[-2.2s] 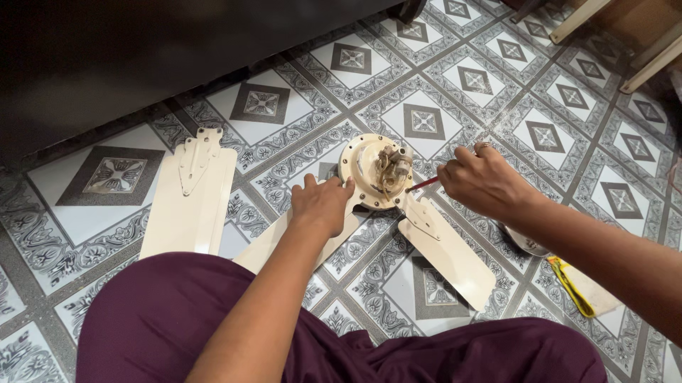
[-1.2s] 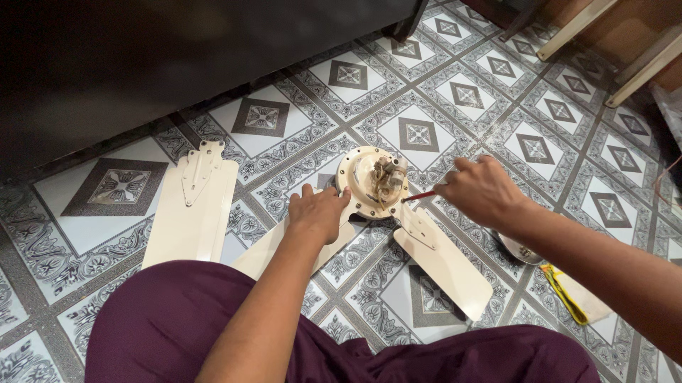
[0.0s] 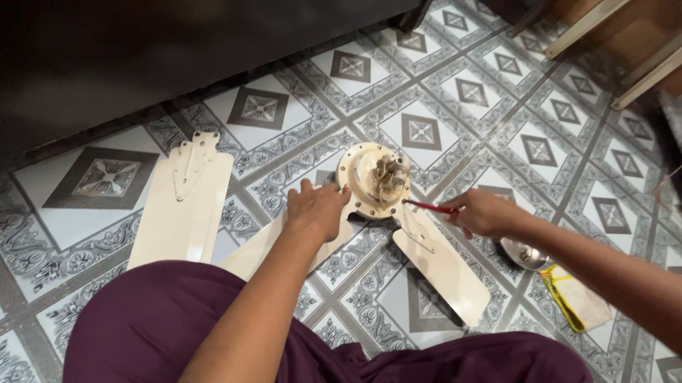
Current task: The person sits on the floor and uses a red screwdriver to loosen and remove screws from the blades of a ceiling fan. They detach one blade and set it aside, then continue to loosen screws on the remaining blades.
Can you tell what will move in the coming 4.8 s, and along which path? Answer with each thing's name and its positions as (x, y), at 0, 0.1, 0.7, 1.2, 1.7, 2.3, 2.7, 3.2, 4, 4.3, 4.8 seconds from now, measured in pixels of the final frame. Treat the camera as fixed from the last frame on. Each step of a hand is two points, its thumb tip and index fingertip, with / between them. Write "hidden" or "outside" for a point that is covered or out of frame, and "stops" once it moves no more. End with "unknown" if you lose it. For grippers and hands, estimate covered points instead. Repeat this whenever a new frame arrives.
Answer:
red screwdriver: (441, 210) (447, 214) (443, 188) (448, 199) (436, 190) (450, 183) (449, 178) (449, 187) (448, 182) (433, 178) (449, 192)
right hand: (452, 216)/(450, 212) (454, 213)/(446, 216) (471, 191)/(448, 179) (467, 198)/(480, 206) (458, 196)/(440, 179) (467, 188)/(473, 177) (455, 181)/(462, 168) (472, 195)/(475, 183) (461, 186)/(476, 179) (453, 185)/(453, 169) (463, 192)/(484, 190)

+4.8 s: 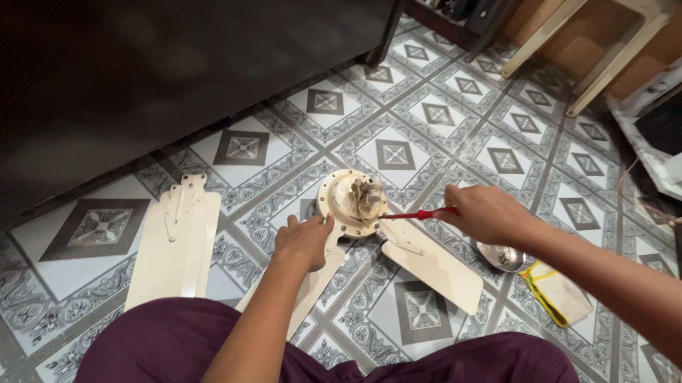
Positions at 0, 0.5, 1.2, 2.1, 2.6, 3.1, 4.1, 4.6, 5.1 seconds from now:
right hand: (437, 214)/(456, 210) (446, 203)/(446, 194) (439, 205)/(445, 198) (436, 229)/(441, 219) (444, 226)/(447, 219) (447, 223)/(448, 210) (427, 225)/(448, 221) (417, 212)/(430, 222) (422, 221)/(433, 218)

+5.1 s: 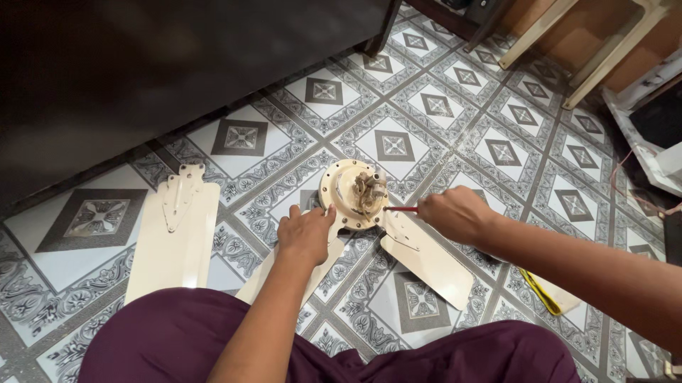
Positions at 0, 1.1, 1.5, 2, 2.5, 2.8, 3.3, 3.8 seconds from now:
red screwdriver: (413, 210) (397, 205) (413, 204) (421, 199) (414, 202) (419, 209) (408, 202) (423, 203)
right hand: (422, 214)/(432, 210) (415, 206)/(427, 197) (427, 199)/(429, 201) (431, 200)/(429, 195) (417, 204)/(421, 190) (422, 207)/(437, 214) (425, 205)/(411, 193) (432, 204)/(440, 201)

